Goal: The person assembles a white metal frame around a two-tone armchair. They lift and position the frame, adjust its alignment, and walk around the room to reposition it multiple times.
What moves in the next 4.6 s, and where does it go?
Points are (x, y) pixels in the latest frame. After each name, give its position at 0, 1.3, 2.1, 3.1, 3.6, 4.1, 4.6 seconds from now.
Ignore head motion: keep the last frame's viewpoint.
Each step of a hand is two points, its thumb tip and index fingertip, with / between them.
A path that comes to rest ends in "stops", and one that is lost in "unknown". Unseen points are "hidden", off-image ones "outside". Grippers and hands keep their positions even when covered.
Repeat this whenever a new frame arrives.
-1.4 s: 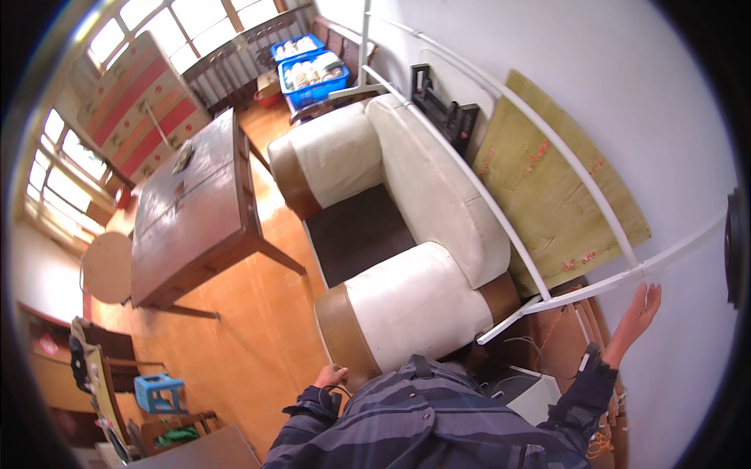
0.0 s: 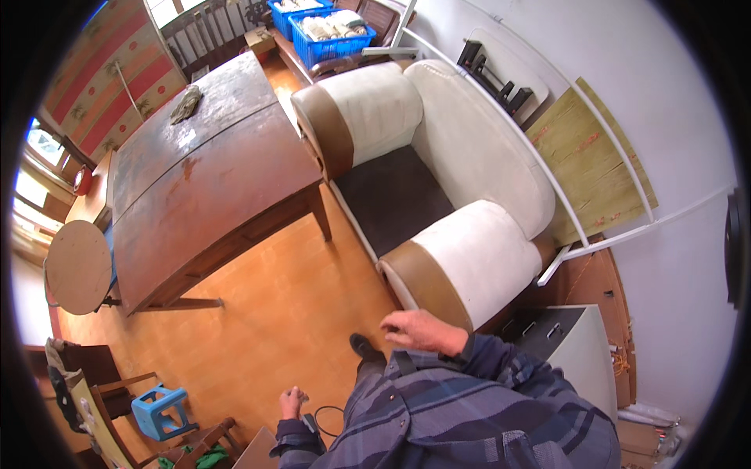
left hand: (297, 386)/(301, 392) (241, 224)/(242, 228) (280, 190)/(281, 190) (402, 254)/(397, 250) (412, 287)/(402, 282) (394, 307)/(385, 304) (394, 321)/(385, 322)
right hand: (389, 337)/(386, 326) (329, 223)/(331, 223) (351, 259)/(355, 257) (440, 356)/(441, 354) (485, 346)/(484, 342) (508, 339)/(506, 334) (593, 275)/(597, 270)

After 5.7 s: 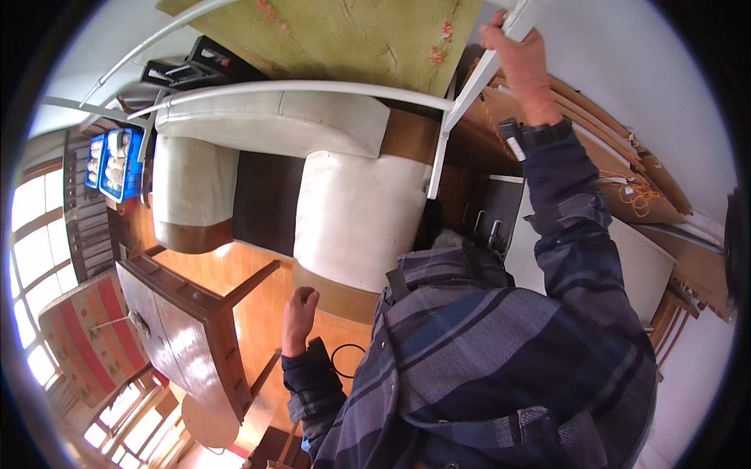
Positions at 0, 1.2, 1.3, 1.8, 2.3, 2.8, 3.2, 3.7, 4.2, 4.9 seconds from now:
white metal frame: (270, 86) (264, 85) (264, 84) (260, 85) (204, 81) stops
left hand: (314, 294)/(311, 291) (320, 283)/(317, 282) (320, 277)/(316, 276) (326, 294)/(321, 295) (320, 354)/(323, 353) (359, 389)/(365, 390) (397, 406)/(406, 407) (367, 409)/(374, 407) (352, 436)/(358, 432) (349, 427)/(354, 425)
right hand: (482, 30)/(489, 26) (506, 59)/(512, 56) (505, 59)/(510, 55) (542, 41)/(552, 25) (465, 131)/(493, 107) (341, 339)/(339, 330) (329, 362)/(326, 355) (294, 396)/(296, 394) (279, 424)/(278, 421) (246, 423)/(246, 419)

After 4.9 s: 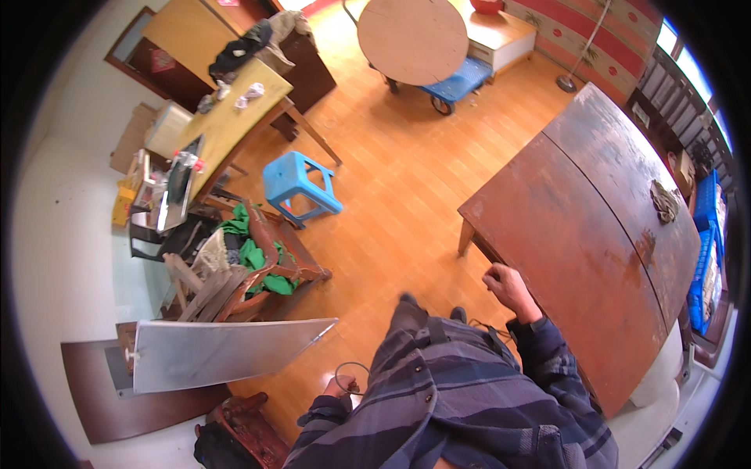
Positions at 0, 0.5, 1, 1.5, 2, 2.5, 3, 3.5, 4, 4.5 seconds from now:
left hand: (356, 380)/(354, 383) (318, 291)/(321, 291) (338, 147)/(338, 151) (343, 130)/(340, 138) (415, 71)/(409, 77) (511, 45)/(507, 49) (562, 63)/(556, 62) (613, 84)/(607, 82) (654, 121)/(650, 120) (652, 131)/(651, 134)
right hand: (484, 278)/(487, 278) (463, 220)/(473, 225) (425, 165)/(433, 171) (469, 110)/(474, 117) (499, 72)/(505, 80) (532, 67)/(534, 74) (582, 82)/(583, 90) (626, 94)/(624, 98) (649, 124)/(648, 129) (678, 170)/(675, 173)

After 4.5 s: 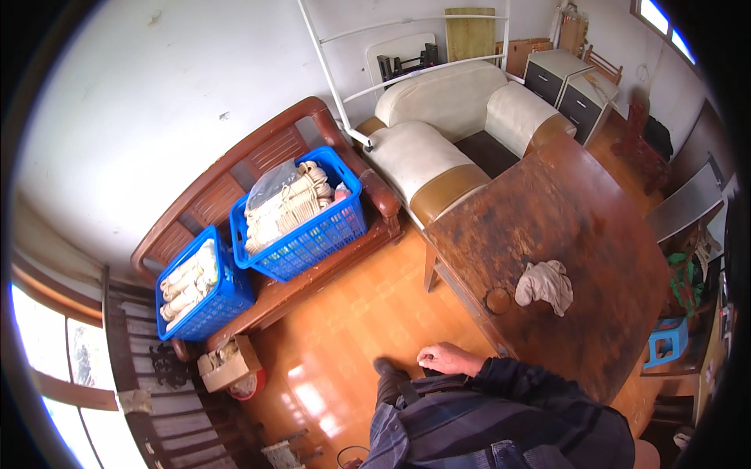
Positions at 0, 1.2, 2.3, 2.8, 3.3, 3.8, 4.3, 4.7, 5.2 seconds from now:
white metal frame: (432, 67) (432, 67) (432, 67) (432, 67) (410, 83) (400, 88) (396, 89) (398, 84) (397, 81)
left hand: (351, 442)/(351, 437) (288, 194)/(288, 198) (318, 79)/(312, 78) (322, 71)/(313, 71) (326, 70)/(317, 73) (325, 70)/(315, 73) (328, 68)/(317, 71) (328, 68)/(320, 69) (334, 58)/(324, 59)
right hand: (421, 362)/(420, 360) (379, 222)/(381, 223) (430, 203)/(435, 207) (430, 193)/(435, 199) (433, 190)/(437, 195) (436, 189)/(440, 194) stops

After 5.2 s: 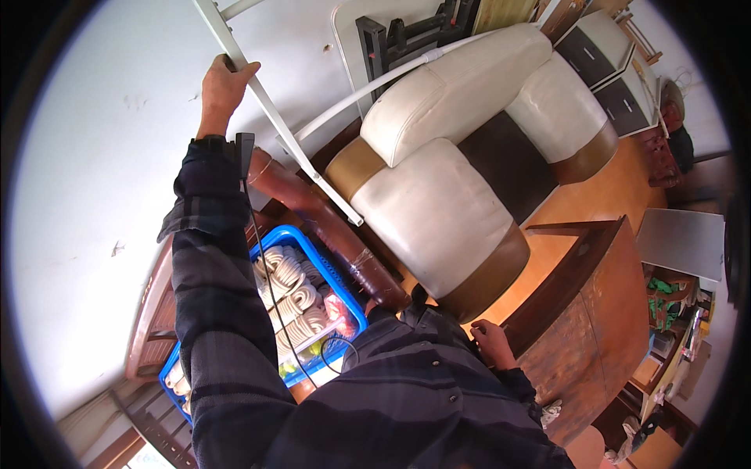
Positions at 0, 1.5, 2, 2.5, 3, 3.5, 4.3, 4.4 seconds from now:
white metal frame: (399, 70) (347, 78) (403, 90) stops
left hand: (257, 63)/(236, 65) (287, 140)/(269, 133) (292, 198)/(285, 191) (295, 309)/(289, 304) (315, 311)/(314, 303) (342, 348)/(344, 336) (442, 446)/(447, 439) (449, 450)/(454, 443)
right hand: (473, 331)/(475, 326) (470, 351)/(471, 349) (469, 339)/(471, 335) (455, 322)/(457, 317) (434, 357)/(436, 352) (410, 410)/(412, 406) (444, 466)/(442, 464) (448, 468)/(446, 467)

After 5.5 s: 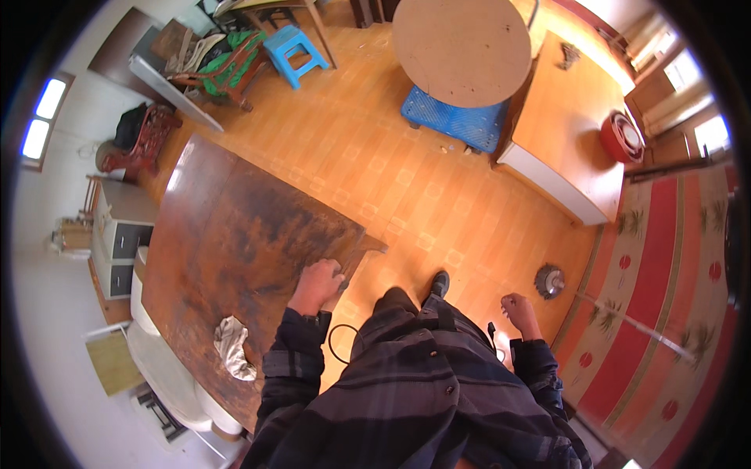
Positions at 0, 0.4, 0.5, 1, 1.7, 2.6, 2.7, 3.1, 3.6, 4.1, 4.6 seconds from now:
left hand: (342, 279)/(337, 273) (344, 235)/(337, 239) (344, 217)/(337, 221) (326, 198)/(324, 202) (251, 132)/(248, 138) (185, 145)/(186, 150) (183, 146)/(184, 151) (162, 145)/(162, 151) (145, 178)/(146, 183) (125, 210)/(125, 214) (118, 226)/(120, 231)
right hand: (502, 297)/(501, 300) (482, 208)/(484, 209) (486, 190)/(488, 194) (404, 124)/(408, 126) (307, 74)/(311, 75) (226, 94)/(230, 95) (219, 98)/(223, 99) (193, 108)/(196, 108) (172, 132)/(176, 131) (146, 164)/(149, 164) (124, 207)/(127, 207)

